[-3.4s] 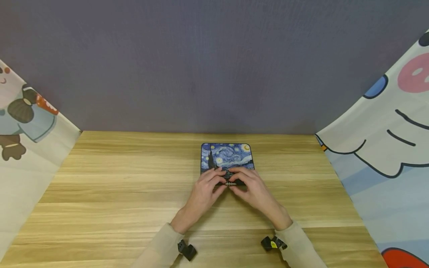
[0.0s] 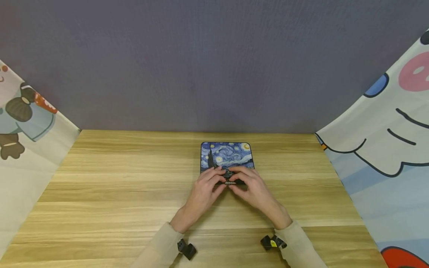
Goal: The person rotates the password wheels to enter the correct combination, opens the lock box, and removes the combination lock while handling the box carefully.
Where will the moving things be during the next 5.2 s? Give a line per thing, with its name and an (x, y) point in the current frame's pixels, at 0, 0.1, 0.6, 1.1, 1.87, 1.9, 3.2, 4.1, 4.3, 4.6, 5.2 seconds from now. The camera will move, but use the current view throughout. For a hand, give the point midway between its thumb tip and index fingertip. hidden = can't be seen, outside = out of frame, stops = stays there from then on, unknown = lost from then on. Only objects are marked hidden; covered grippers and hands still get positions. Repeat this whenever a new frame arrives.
right hand: (231, 186) (231, 186) (232, 186) (232, 186) (233, 189) (233, 189) (233, 191) (236, 193) (235, 193) stops

